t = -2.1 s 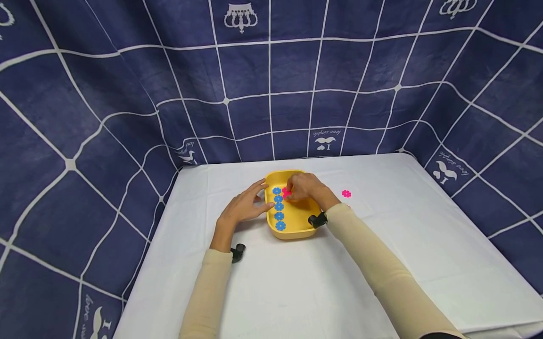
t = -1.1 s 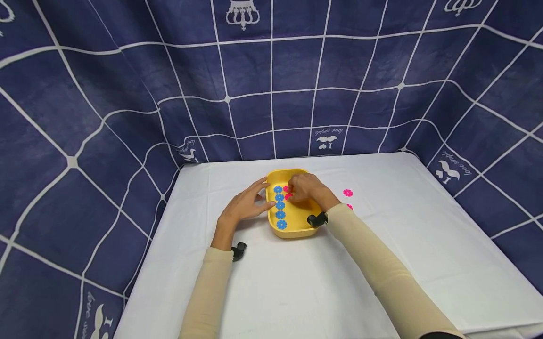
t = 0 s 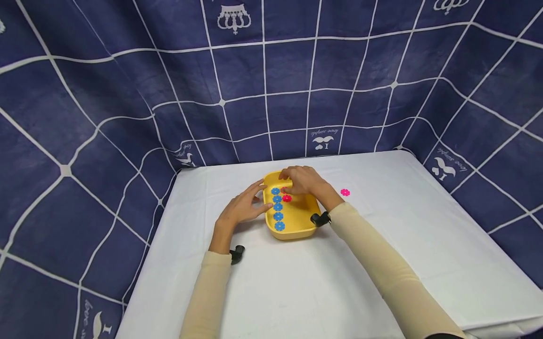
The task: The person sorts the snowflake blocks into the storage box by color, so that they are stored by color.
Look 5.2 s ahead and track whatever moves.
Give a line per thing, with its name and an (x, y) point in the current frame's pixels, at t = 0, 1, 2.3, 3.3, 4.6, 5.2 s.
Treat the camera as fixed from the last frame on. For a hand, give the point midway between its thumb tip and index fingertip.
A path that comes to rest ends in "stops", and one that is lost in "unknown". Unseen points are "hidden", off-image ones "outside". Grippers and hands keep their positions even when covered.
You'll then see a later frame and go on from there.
right hand: (278, 186) (305, 176) (324, 179) (326, 194) (327, 199) (327, 200)

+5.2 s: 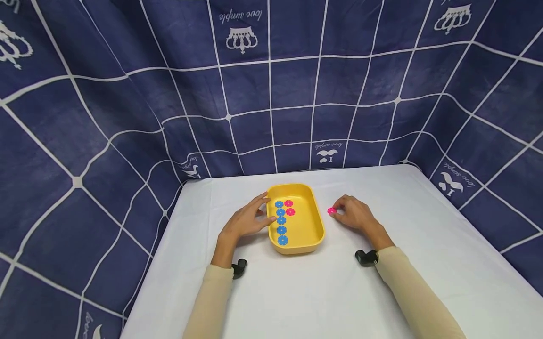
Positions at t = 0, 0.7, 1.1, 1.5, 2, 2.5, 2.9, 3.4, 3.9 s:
pink snowflake block: (332, 211) (333, 205) (333, 200) (334, 197) (332, 197) (322, 195) (310, 198) (296, 198) (290, 205)
right hand: (332, 213) (333, 208) (333, 202) (335, 199) (333, 199) (322, 197) (308, 199) (295, 202) (289, 208)

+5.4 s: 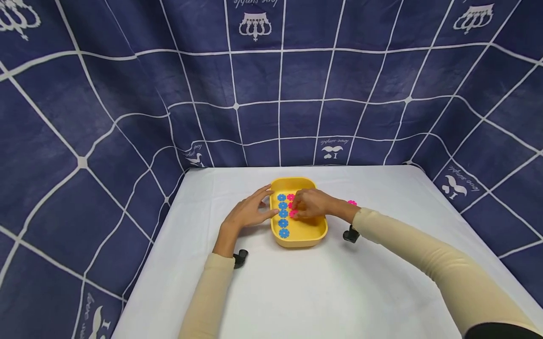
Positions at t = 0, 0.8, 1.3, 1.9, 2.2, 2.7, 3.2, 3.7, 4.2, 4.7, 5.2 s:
right hand: (291, 216) (292, 217) (292, 215) (297, 199) (300, 195) (319, 195) (343, 194) (358, 192) (356, 198) (355, 203) (355, 205)

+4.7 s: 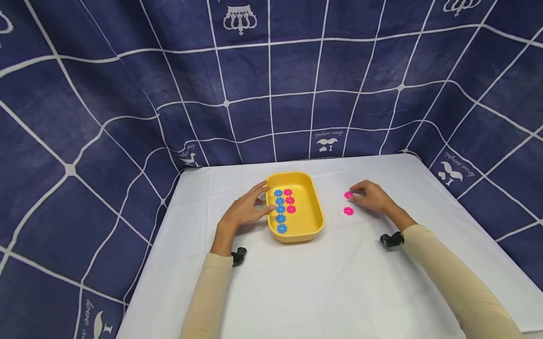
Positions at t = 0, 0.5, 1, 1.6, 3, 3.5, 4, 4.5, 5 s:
pink snowflake block: (349, 195) (348, 195) (348, 196) (348, 196) (344, 188) (332, 189) (315, 196) (298, 205) (290, 210)
right hand: (351, 196) (350, 197) (351, 197) (350, 197) (345, 189) (332, 191) (314, 199) (298, 207) (290, 213)

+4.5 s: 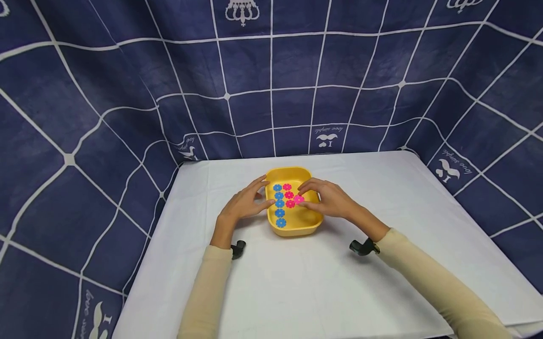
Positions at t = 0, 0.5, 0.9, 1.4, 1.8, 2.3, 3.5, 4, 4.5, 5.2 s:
pink snowflake block: (299, 200) (290, 204) (290, 209) stops
right hand: (298, 202) (290, 208) (289, 212) (289, 213) (287, 215) (288, 215) (288, 202) (301, 194) (316, 192) (338, 189)

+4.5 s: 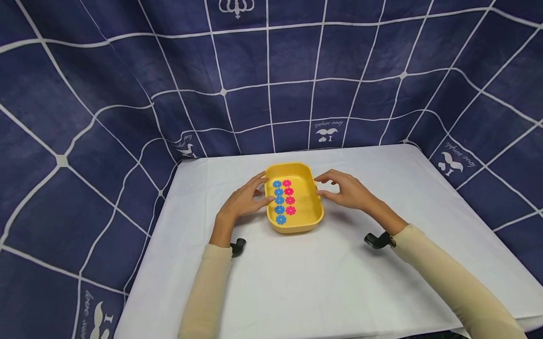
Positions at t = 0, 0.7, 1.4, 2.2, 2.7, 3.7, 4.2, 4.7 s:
pink snowflake block: hidden (347, 201) (347, 201) (347, 201) (347, 201) (348, 201) (347, 194) (345, 186)
right hand: (315, 188) (338, 186) (349, 190) (349, 202) (349, 204) (349, 203) (349, 196) (346, 188)

